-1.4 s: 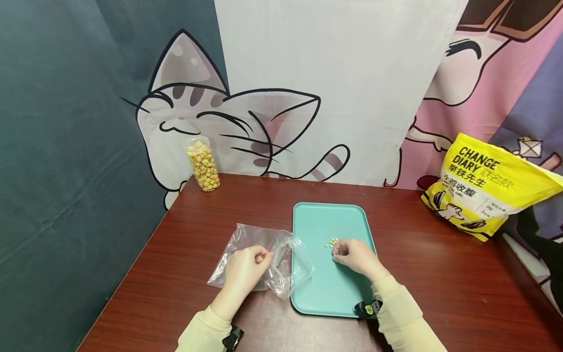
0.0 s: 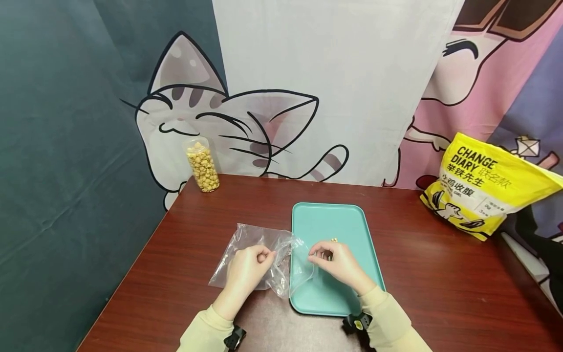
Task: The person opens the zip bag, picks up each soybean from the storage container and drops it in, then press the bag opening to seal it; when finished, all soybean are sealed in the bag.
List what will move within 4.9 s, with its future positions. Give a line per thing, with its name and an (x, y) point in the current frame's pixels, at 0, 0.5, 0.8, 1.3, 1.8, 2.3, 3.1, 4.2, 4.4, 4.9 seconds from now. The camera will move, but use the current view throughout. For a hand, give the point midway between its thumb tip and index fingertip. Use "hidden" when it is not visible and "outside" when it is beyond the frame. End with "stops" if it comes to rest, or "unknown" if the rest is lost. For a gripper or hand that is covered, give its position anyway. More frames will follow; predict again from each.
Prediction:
small yellow soybean: hidden hidden hidden hidden (338, 246) (337, 246) (334, 241) (308, 259) hidden hidden
right hand: (308, 260) (319, 253) (327, 248) (340, 244) (341, 249) (341, 250) (336, 245) (307, 261) (309, 259) (327, 243)

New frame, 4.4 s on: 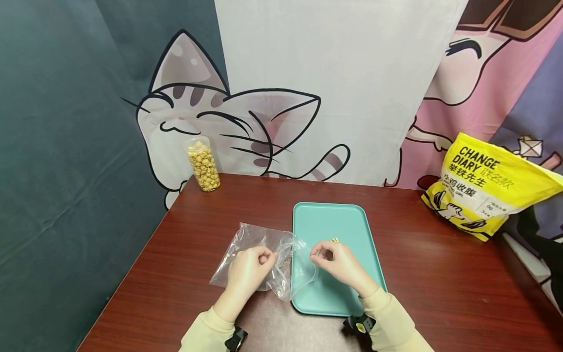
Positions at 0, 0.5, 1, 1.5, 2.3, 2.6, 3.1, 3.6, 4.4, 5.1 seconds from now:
small yellow soybean: hidden hidden hidden (338, 244) (339, 244) (339, 244) (333, 242) (321, 248) (310, 258) hidden
right hand: (311, 259) (329, 243) (340, 244) (341, 246) (341, 246) (342, 248) (334, 247) (321, 253) (310, 261) (321, 251)

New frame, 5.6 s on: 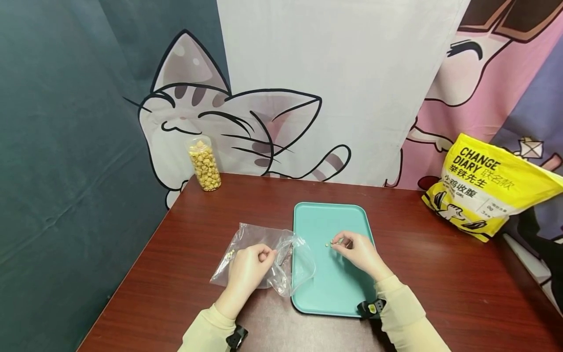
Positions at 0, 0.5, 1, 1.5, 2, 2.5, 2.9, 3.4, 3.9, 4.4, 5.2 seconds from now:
small yellow soybean: hidden hidden (333, 245) (335, 245) (336, 245) (330, 245) (319, 249) (309, 260) hidden hidden hidden
right hand: (334, 247) (342, 246) (339, 247) (339, 248) (339, 247) (331, 248) (319, 253) (308, 263) (310, 259) (322, 248) (338, 244)

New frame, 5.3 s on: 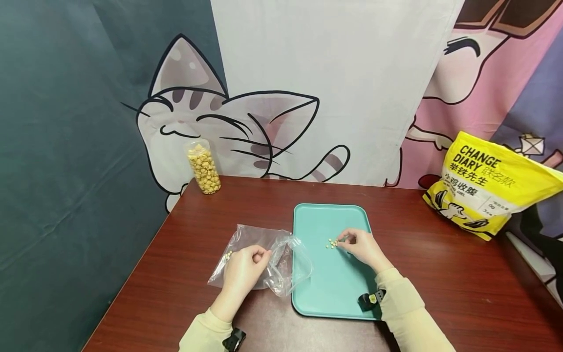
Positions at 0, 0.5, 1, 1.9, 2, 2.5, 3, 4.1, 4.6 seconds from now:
small yellow soybean: hidden (338, 242) (338, 242) (332, 243) (329, 245) (312, 252) (307, 258) hidden hidden
right hand: (339, 244) (340, 244) (339, 244) (332, 247) (329, 247) (312, 255) (307, 260) (321, 247) (333, 245)

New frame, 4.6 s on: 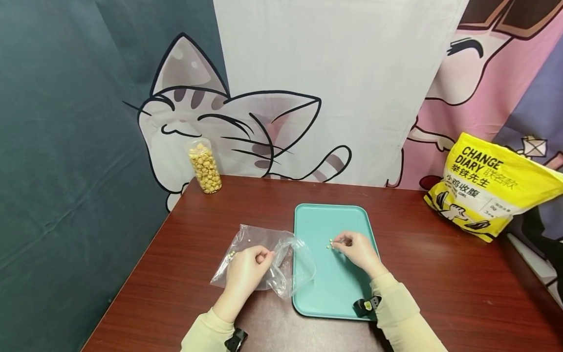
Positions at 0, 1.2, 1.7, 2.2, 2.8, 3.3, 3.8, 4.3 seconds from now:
small yellow soybean: hidden (334, 243) (334, 244) (333, 246) (329, 246) (313, 254) hidden hidden
right hand: (334, 246) (336, 246) (337, 247) (335, 249) (329, 248) (313, 257) (311, 261) (323, 248)

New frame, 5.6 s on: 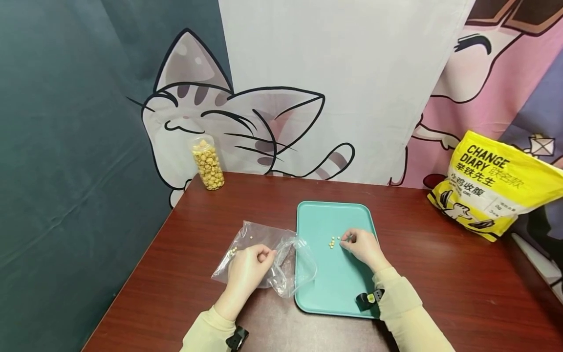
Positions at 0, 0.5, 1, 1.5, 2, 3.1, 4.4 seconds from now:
small yellow soybean: (340, 242) (340, 241) (325, 249) (312, 261) hidden hidden hidden
right hand: (343, 244) (341, 244) (325, 252) (312, 263) (312, 260) (335, 249) (339, 243)

